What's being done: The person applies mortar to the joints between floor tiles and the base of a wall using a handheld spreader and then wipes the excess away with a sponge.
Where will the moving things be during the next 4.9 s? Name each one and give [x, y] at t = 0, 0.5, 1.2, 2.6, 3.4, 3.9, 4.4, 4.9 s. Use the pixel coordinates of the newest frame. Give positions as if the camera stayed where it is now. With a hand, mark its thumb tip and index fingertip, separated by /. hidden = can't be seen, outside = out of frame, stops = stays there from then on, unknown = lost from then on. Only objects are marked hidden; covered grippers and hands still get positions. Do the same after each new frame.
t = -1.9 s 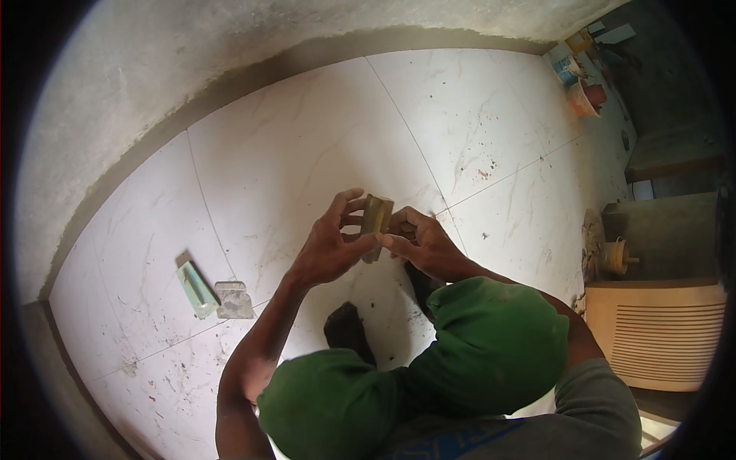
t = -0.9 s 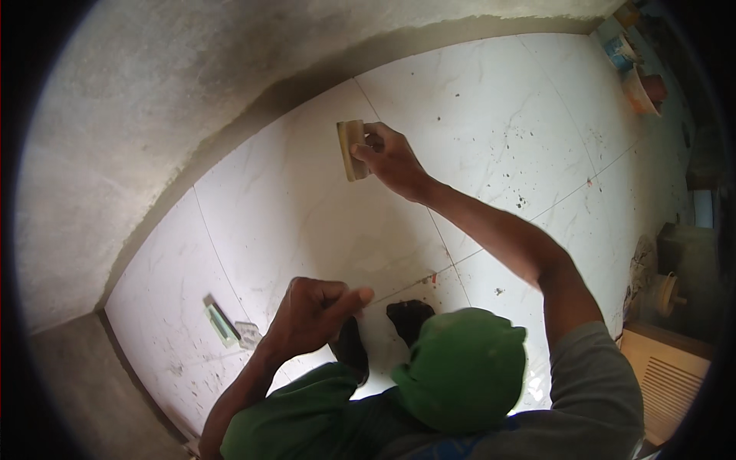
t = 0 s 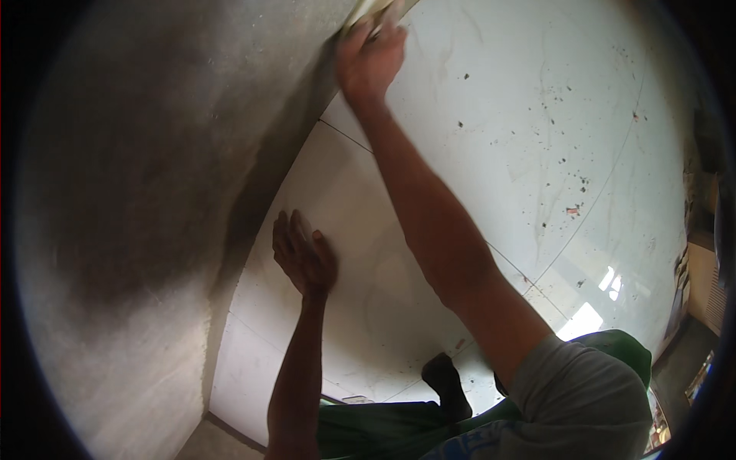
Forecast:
small yellowish sponge float: [370, 14] [355, 63] [355, 67] [359, 30] [357, 52] [359, 60] [314, 112] [328, 52]
right hand: [358, 26]/[397, 14] [353, 72]/[377, 64] [355, 71]/[386, 56] [366, 26]/[395, 15] [353, 65]/[381, 45] [359, 60]/[373, 50] [317, 110]/[341, 89] [331, 63]/[366, 37]

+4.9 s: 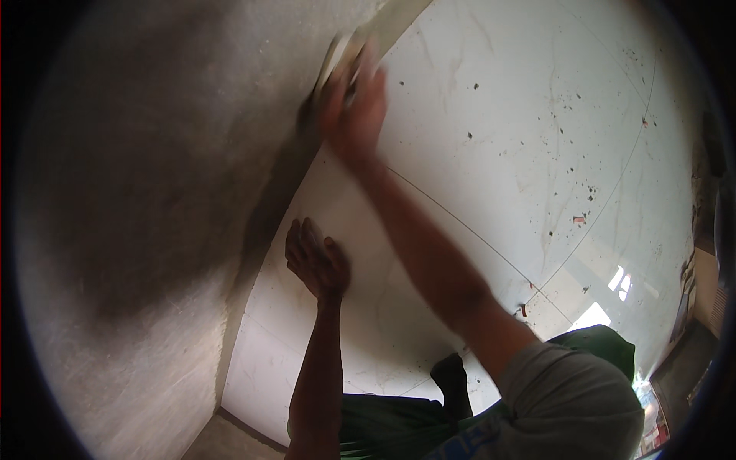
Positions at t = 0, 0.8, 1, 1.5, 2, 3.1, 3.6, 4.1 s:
small yellowish sponge float: [338, 64] [372, 54] [388, 15] [306, 118] [318, 128] [319, 125] [328, 94] [334, 97]
left hand: [331, 237]/[306, 222] [328, 242]/[308, 221] [330, 235]/[309, 214] [314, 290]/[294, 274] [296, 347]/[280, 345] unknown
right hand: [342, 77]/[376, 48] [376, 52]/[391, 36] [387, 25]/[395, 20] [299, 133]/[331, 99] [311, 132]/[336, 103] [314, 126]/[340, 100] [326, 98]/[338, 82] [336, 87]/[352, 74]

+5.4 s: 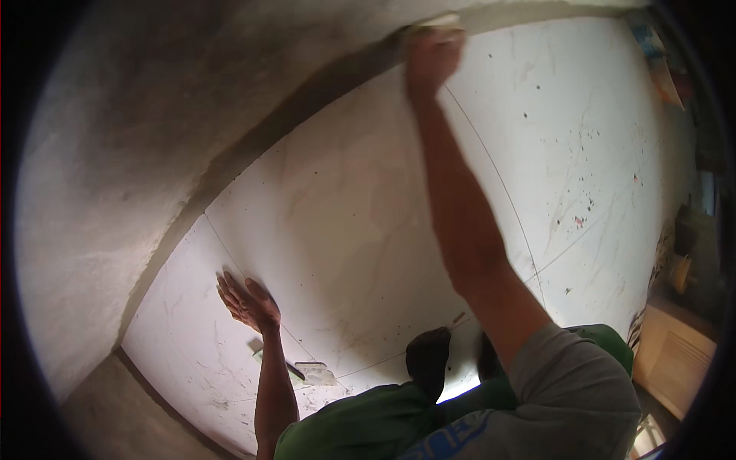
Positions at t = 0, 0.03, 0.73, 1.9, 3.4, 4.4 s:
small yellowish sponge float: [435, 28] [443, 30] [295, 270] [404, 247] [331, 98] [307, 119]
left hand: [249, 281]/[225, 274] [249, 280]/[225, 273] [251, 271]/[228, 263] [380, 239]/[392, 222] [308, 114]/[319, 114] [295, 119]/[302, 126]
right hand: [408, 41]/[426, 39] [429, 36]/[436, 35] [302, 267]/[285, 239] [531, 111]/[516, 94] [520, 97]/[525, 74] [518, 98]/[524, 76]

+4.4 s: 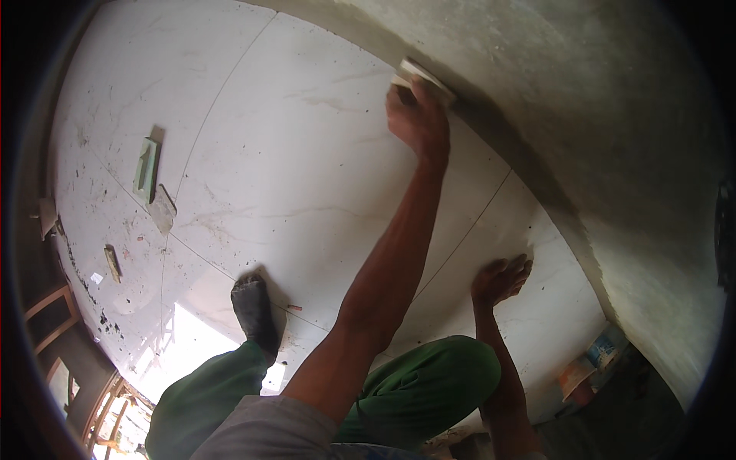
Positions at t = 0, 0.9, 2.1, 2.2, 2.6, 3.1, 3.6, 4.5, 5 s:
small yellowish sponge float: [424, 83] [366, 46] [344, 33] [397, 62] [399, 63] [368, 31] [375, 30] [348, 15] [323, 10]
left hand: [423, 72]/[413, 78] [362, 46]/[364, 58] [351, 37]/[362, 50] [391, 61]/[389, 72] [390, 53]/[389, 59] [368, 32]/[365, 41] [355, 21]/[347, 39] [340, 8]/[324, 24] [318, 7]/[303, 25]

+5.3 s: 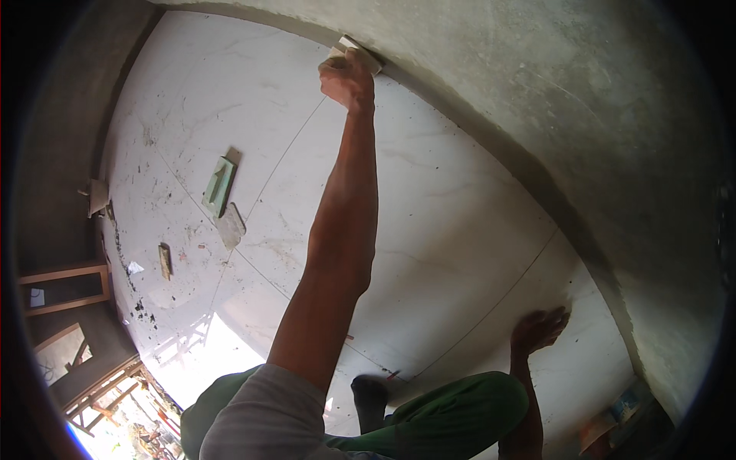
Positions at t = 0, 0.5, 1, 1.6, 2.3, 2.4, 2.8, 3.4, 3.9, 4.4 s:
small yellowish sponge float: [357, 55] [389, 58] [403, 66] [441, 81] [336, 36] [345, 44] [402, 55] [419, 92] [389, 49] [461, 119]
left hand: [362, 51]/[350, 65] [381, 49]/[368, 61] [407, 63]/[389, 72] [430, 71]/[412, 78] [325, 34]/[336, 43] [335, 41]/[344, 50] [402, 61]/[410, 74] [409, 79]/[412, 93] [394, 51]/[396, 62] [453, 114]/[451, 125]

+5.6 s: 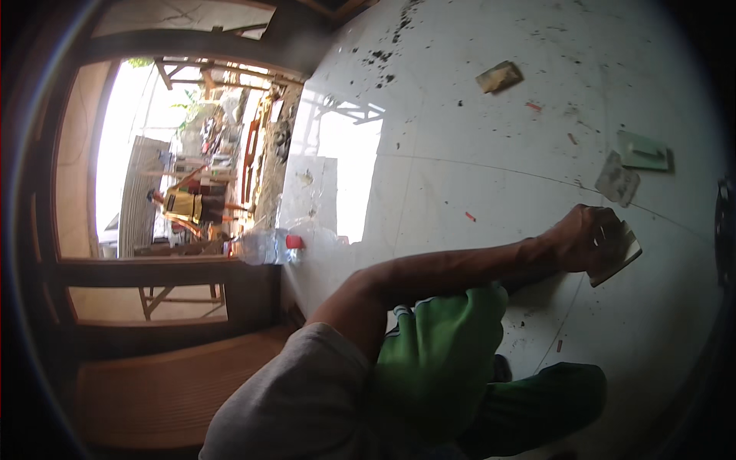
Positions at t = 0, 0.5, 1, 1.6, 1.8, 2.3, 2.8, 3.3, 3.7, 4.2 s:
small yellowish sponge float: [615, 254] [553, 203] [547, 207] [529, 195] [532, 190] [521, 197] [506, 204] [513, 205] [510, 195] [502, 193]
flat grey metal spreader: [618, 181] [616, 181] [598, 195] [574, 213] [536, 202] [560, 198] [616, 247] [688, 374] hidden hidden
left hand: [615, 259]/[610, 246] [541, 201]/[541, 202] [537, 207]/[537, 205] [520, 189]/[522, 189] [521, 185]/[520, 186] [511, 188]/[520, 197] [505, 216]/[511, 210] [507, 197]/[518, 204] [508, 198]/[513, 198] [499, 194]/[504, 195]
right hand: [615, 429]/[615, 443] [636, 231]/[664, 230] unknown

